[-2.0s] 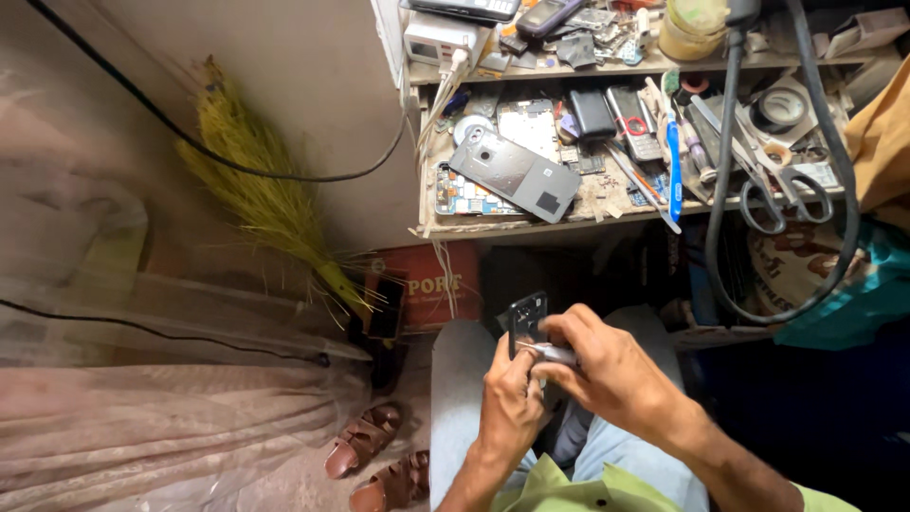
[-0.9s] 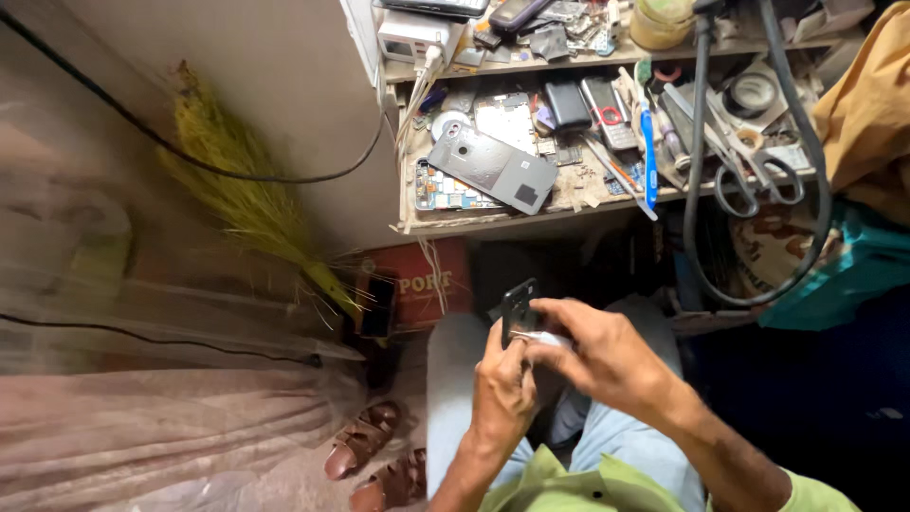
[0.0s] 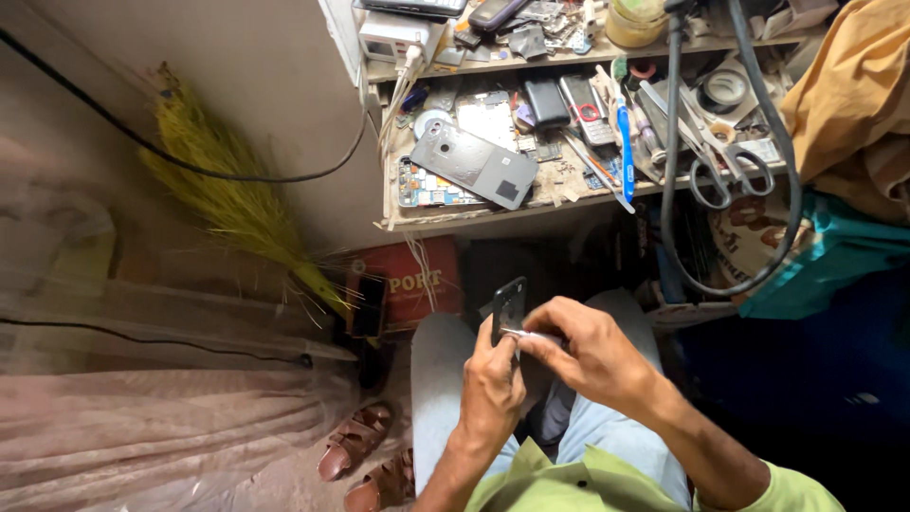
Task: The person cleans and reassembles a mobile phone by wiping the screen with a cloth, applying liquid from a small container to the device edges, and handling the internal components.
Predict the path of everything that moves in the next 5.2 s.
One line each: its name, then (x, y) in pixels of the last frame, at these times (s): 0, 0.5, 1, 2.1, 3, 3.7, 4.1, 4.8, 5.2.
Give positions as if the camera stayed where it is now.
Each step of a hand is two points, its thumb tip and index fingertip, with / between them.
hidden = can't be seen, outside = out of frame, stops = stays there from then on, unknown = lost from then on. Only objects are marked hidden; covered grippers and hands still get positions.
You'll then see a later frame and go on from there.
black smartphone with back cover removed: (508, 319) (508, 317) (496, 352) (483, 361) (476, 365) (475, 365) (479, 368) (499, 348) (512, 353)
small precision screwdriver: (530, 337) (527, 335) (642, 172) (598, 161) (605, 171) (607, 163) (614, 171) (600, 262) (566, 339)
left hand: (508, 351)/(520, 334) (508, 352)/(523, 328) (490, 359)/(505, 342) (480, 369)/(492, 353) (474, 370)/(486, 354) (473, 369)/(483, 354) (476, 373)/(487, 356) (497, 345)/(505, 334) (509, 340)/(518, 333)
right hand: (530, 343)/(536, 330) (526, 336)/(526, 329) (629, 176)/(631, 157) (582, 159)/(586, 149) (600, 151)/(599, 150) (598, 145)/(602, 139) (589, 165)/(598, 148) (585, 278)/(586, 256) (549, 353)/(543, 333)

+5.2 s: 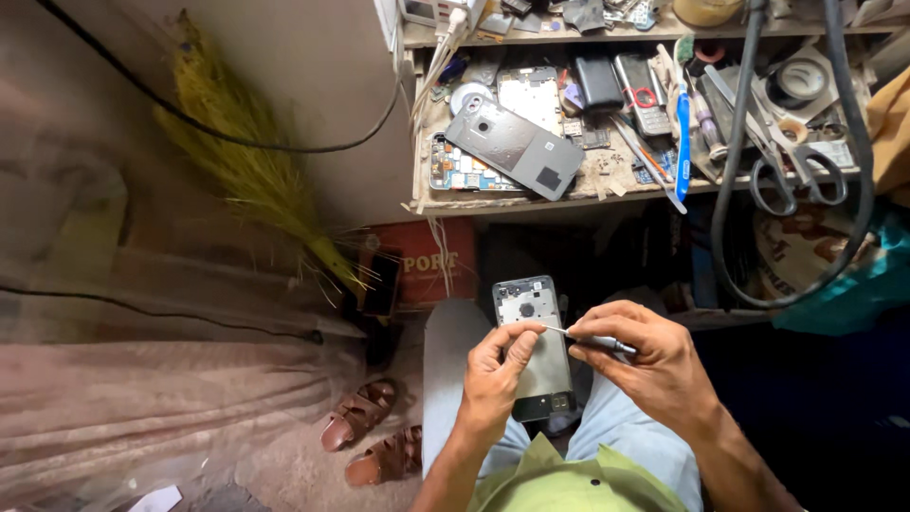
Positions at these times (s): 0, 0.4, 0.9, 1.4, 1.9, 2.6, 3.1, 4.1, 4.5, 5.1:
black smartphone with back cover removed: (536, 350) (536, 352) (528, 352) (524, 350) (522, 335) (526, 329) (526, 330) (525, 331) (507, 353) (498, 365)
small precision screwdriver: (597, 341) (590, 351) (600, 340) (587, 337) (569, 334) (571, 330) (578, 337) (571, 336) (653, 238) (653, 151)
left hand: (534, 337)/(543, 329) (534, 340)/(546, 342) (539, 352)/(544, 336) (529, 358)/(541, 340) (515, 369)/(542, 339) (516, 362)/(544, 336) (517, 362)/(542, 340) (516, 361)/(541, 338) (510, 357)/(521, 341) (500, 371)/(510, 354)
right hand: (577, 355)/(573, 333) (575, 363)/(573, 340) (588, 349)/(594, 329) (572, 342)/(577, 323) (562, 333)/(575, 328) (567, 335)/(571, 323) (566, 332)/(569, 309) (565, 332)/(568, 329) (634, 243)/(636, 231) (638, 161)/(646, 135)

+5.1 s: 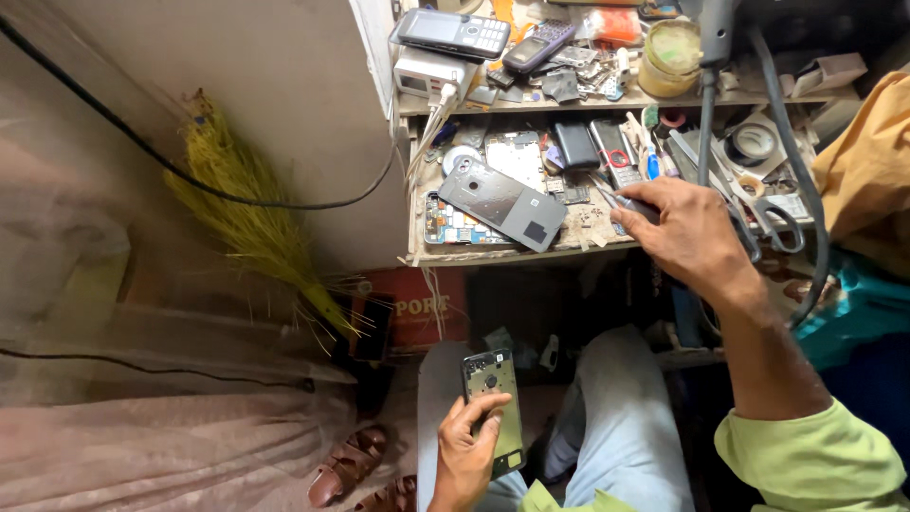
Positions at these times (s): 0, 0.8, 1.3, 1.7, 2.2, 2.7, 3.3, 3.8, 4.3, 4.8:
black smartphone with back cover removed: (493, 411) (495, 414) (497, 410) (521, 395) (517, 396) (516, 401) (515, 404) (518, 400) (518, 381) (518, 380)
small precision screwdriver: (628, 205) (621, 208) (625, 203) (590, 338) (566, 389) (571, 397) (571, 393) (567, 390) (555, 389) (560, 394)
left hand: (496, 418)/(506, 400) (496, 419)/(505, 403) (500, 414)/(507, 397) (526, 393)/(528, 376) (523, 390)/(527, 382) (521, 394)/(526, 388) (521, 399)/(523, 386) (523, 409)/(535, 393) (512, 420)/(535, 389) (512, 423)/(532, 388)
right hand: (616, 214)/(621, 190) (601, 215)/(607, 196) (603, 209)/(609, 191) (595, 345)/(586, 330) (565, 391)/(554, 381) (561, 404)/(558, 387) (562, 399)/(562, 381) (555, 395)/(558, 377) stops

